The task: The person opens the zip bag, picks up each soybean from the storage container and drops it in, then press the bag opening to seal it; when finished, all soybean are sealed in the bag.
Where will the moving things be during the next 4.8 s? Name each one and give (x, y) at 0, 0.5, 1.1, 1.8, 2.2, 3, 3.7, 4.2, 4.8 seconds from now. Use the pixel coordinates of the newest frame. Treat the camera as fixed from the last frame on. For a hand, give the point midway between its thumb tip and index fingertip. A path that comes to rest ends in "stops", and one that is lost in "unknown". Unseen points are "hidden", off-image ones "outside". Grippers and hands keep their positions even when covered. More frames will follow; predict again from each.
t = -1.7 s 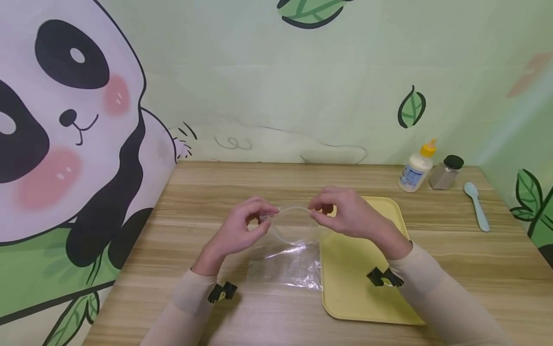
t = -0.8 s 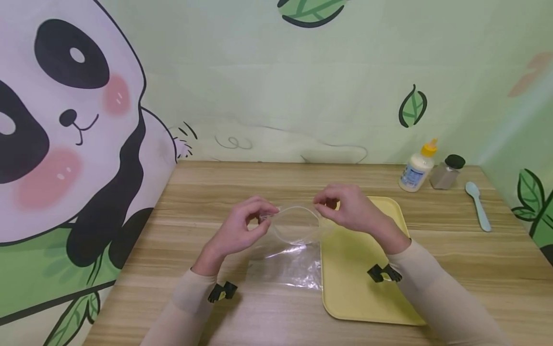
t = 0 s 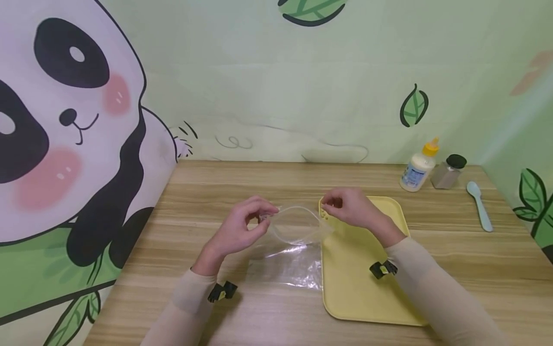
small yellow soybean: hidden hidden hidden hidden hidden (327, 215) (327, 211) (324, 207) (315, 211)

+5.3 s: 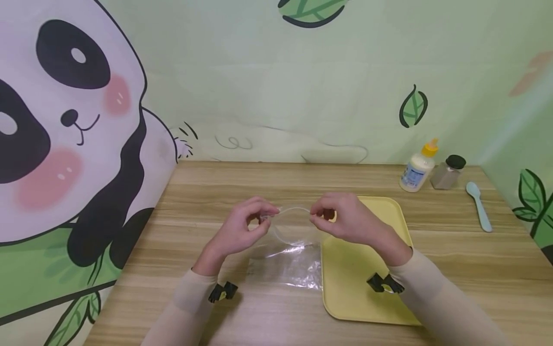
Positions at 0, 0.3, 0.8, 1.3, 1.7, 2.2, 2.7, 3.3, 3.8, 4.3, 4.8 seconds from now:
right hand: (307, 216) (307, 215) (309, 208) (312, 204) (316, 205) (317, 211) (317, 214) (317, 215) (317, 216) (318, 215) (318, 210)

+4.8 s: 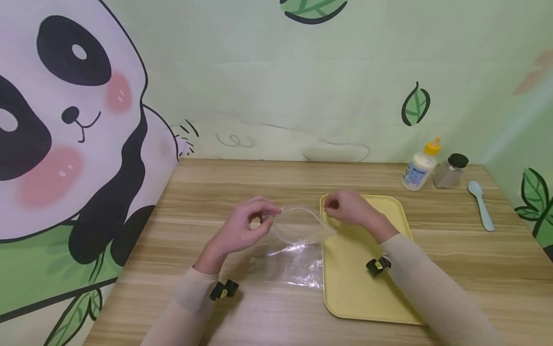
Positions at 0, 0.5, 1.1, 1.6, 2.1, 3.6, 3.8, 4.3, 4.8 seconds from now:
small yellow soybean: (326, 210) (324, 204) (317, 209) (312, 216) (310, 219) hidden hidden hidden hidden
right hand: (319, 209) (318, 205) (313, 208) (308, 216) (306, 219) (314, 203) stops

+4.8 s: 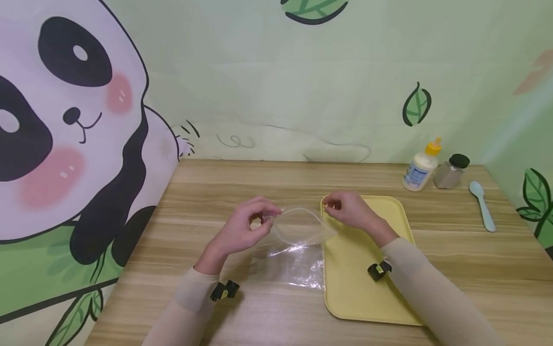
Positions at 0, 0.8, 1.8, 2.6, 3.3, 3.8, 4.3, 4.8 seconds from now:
small yellow soybean: hidden hidden (326, 213) (327, 206) (323, 201) (317, 207) (312, 217) (314, 219)
right hand: (318, 205) (319, 209) (321, 211) (320, 204) (317, 200) (313, 207) (308, 216) (310, 218)

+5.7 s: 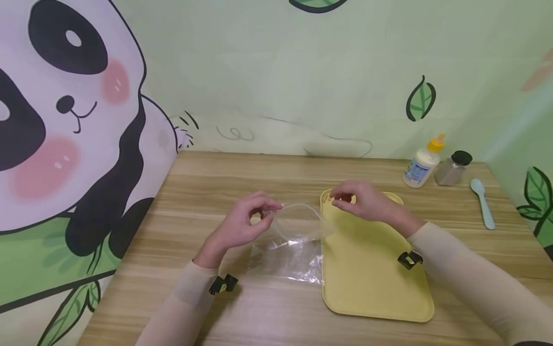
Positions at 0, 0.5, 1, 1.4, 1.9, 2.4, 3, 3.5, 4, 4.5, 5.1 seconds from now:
small yellow soybean: hidden hidden hidden hidden hidden (345, 202) (344, 194) (337, 189) (324, 196) (313, 207) (306, 215)
right hand: (325, 199) (332, 195) (335, 197) (335, 200) (335, 200) (336, 200) (336, 193) (329, 189) (319, 197) (310, 208) (303, 216)

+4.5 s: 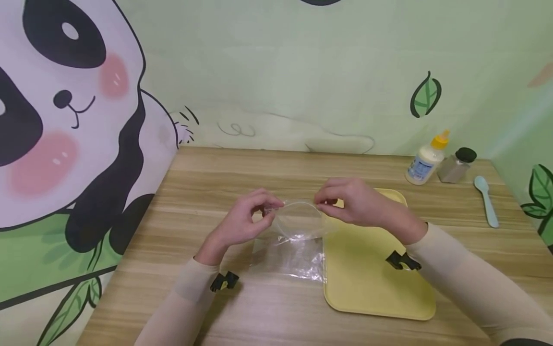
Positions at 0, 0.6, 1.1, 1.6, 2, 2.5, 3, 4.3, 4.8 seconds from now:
small yellow soybean: (315, 205) (308, 213) (309, 211) hidden hidden hidden hidden hidden hidden
right hand: (312, 206) (305, 214) (307, 212) (307, 211) (308, 206) (317, 189) (323, 185) (326, 194) (325, 195)

